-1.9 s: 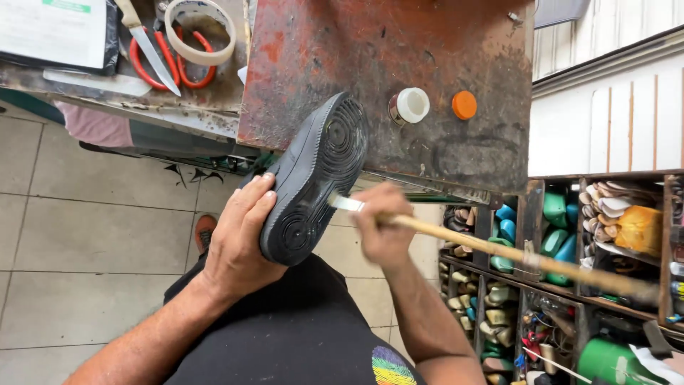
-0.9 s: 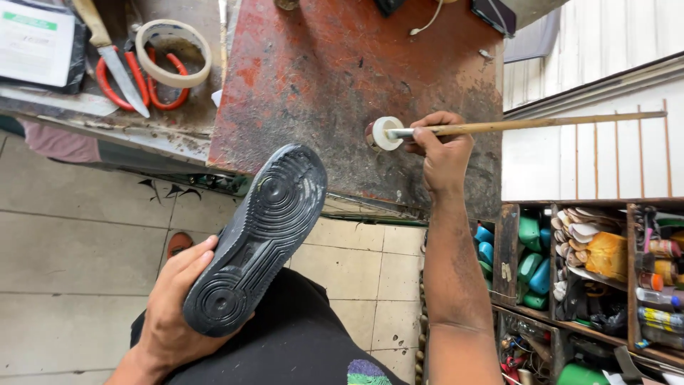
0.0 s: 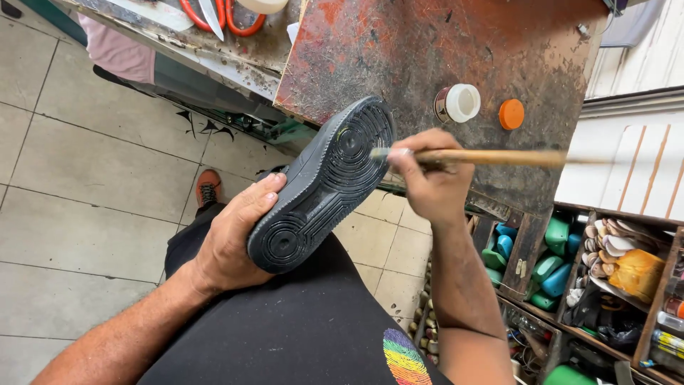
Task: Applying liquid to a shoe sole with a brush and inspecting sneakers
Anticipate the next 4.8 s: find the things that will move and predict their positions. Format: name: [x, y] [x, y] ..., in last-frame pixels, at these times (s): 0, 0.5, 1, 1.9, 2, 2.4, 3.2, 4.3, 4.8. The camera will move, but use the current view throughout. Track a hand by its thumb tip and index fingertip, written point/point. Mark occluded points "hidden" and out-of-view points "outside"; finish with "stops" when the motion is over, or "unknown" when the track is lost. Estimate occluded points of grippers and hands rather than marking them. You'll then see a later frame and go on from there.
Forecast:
long wooden-handled brush: [513, 157] [480, 281] [554, 204] [641, 121] [635, 120] [551, 168] [531, 158] [570, 75] [583, 79]
left hand: [301, 246]/[278, 193] [302, 243]/[279, 193] [297, 250]/[275, 195] [285, 246]/[264, 190] [286, 248]/[266, 190] [288, 243]/[270, 189] [286, 240]/[266, 192] stops
right hand: [388, 153]/[401, 151] [331, 245]/[336, 254] [440, 138]/[445, 147] [486, 99]/[498, 100] [491, 96]/[508, 98] [414, 159]/[417, 165] [414, 117]/[425, 120] [390, 94]/[414, 95] [398, 91]/[414, 96]

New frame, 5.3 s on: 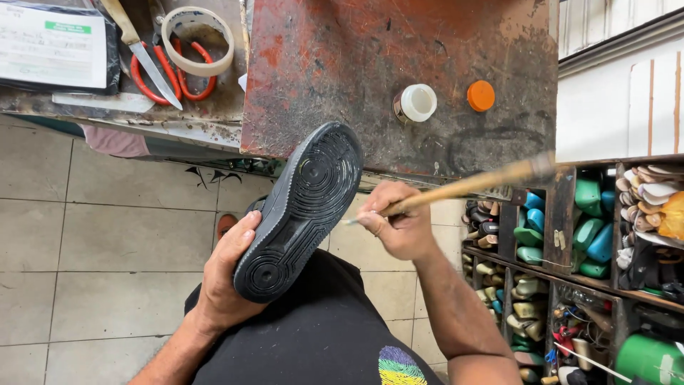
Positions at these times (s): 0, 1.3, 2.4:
black sneaker: [298, 212] [289, 216] [236, 301]
long wooden-handled brush: [454, 189] [410, 257] [461, 317]
left hand: [283, 269]/[249, 234] [292, 261]/[262, 226] [246, 367]/[183, 323]
right hand: [361, 215]/[374, 212] [295, 249]/[316, 245] [343, 375]/[367, 333]

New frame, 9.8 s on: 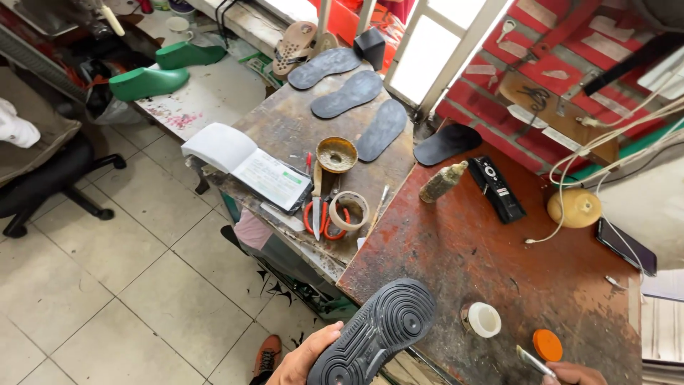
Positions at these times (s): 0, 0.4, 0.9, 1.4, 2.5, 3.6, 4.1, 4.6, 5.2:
black sneaker: [372, 334] [371, 328] [445, 276] [448, 269] [409, 269] stops
long wooden-handled brush: [545, 371] [545, 370] [521, 380] outside [222, 237] hidden hidden hidden [216, 86]
white sneaker with loose sole: hidden hidden hidden hidden outside outside outside [247, 8] [217, 131]
left hand: [345, 383]/[341, 326] outside/[336, 310] [432, 261]/[411, 256] [413, 265]/[380, 235] [139, 324]/[138, 301] [262, 6]/outside outside [222, 1]/outside [151, 77]/[160, 78]

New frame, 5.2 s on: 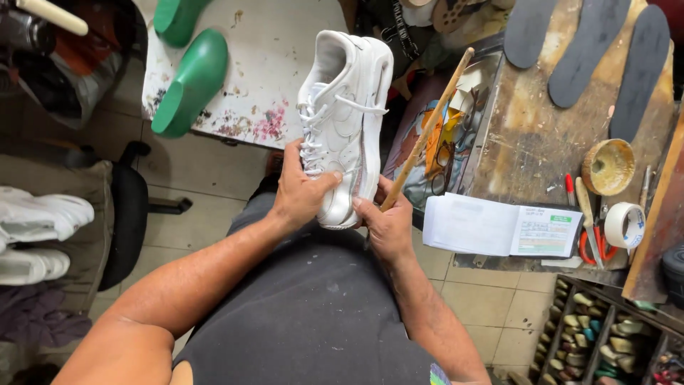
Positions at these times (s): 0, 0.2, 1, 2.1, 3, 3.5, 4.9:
long wooden-handled brush: [425, 137] [411, 147] [434, 125] [454, 152] [441, 157] [402, 166] [440, 131]
white sneaker with loose sole: [344, 128] [336, 136] [335, 164] [366, 126] [369, 133] [332, 149] [386, 132]
left hand: [341, 174]/[309, 140] [343, 165]/[296, 127] [333, 202]/[342, 201] [311, 96]/[289, 50] [212, 104]/[201, 85] [327, 131]/[325, 93] [277, 109]/[262, 79]
right hand: [354, 199]/[368, 172] [350, 209]/[361, 180] [410, 196]/[377, 186] [390, 223]/[394, 163] [386, 207]/[396, 164] [356, 230]/[362, 175] [393, 212]/[392, 137]

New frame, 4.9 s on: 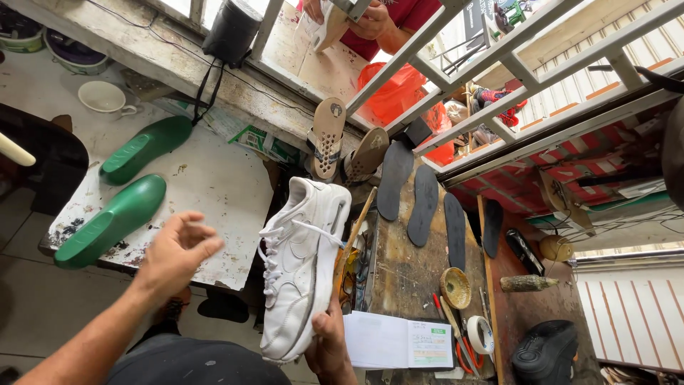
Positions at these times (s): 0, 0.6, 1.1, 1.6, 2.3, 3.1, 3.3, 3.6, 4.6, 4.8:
long wooden-handled brush: [346, 257] [317, 258] [295, 297] [360, 293] [326, 273] [315, 277] [311, 277] [309, 274] [330, 209] [316, 219]
white sneaker with loose sole: [302, 267] [284, 250] [247, 212] [298, 225] [271, 261] [268, 256] [269, 255] [260, 249] [238, 204] [239, 225]
left hand: [221, 241]/[208, 219] [303, 273]/[286, 245] [245, 232]/[228, 214] [256, 246]/[260, 225] [262, 243]/[263, 246] [289, 239]/[268, 225] [277, 246]/[256, 227] [266, 241]/[242, 216] [253, 223]/[244, 234] [241, 258]/[269, 239]
right hand: [318, 317]/[313, 264] [310, 303]/[299, 273] [306, 335]/[301, 328] [360, 317]/[333, 316] [328, 319]/[294, 311] [298, 323]/[296, 290] [295, 318]/[292, 285] [285, 308]/[291, 288] [294, 257]/[309, 240] [299, 250]/[307, 239]

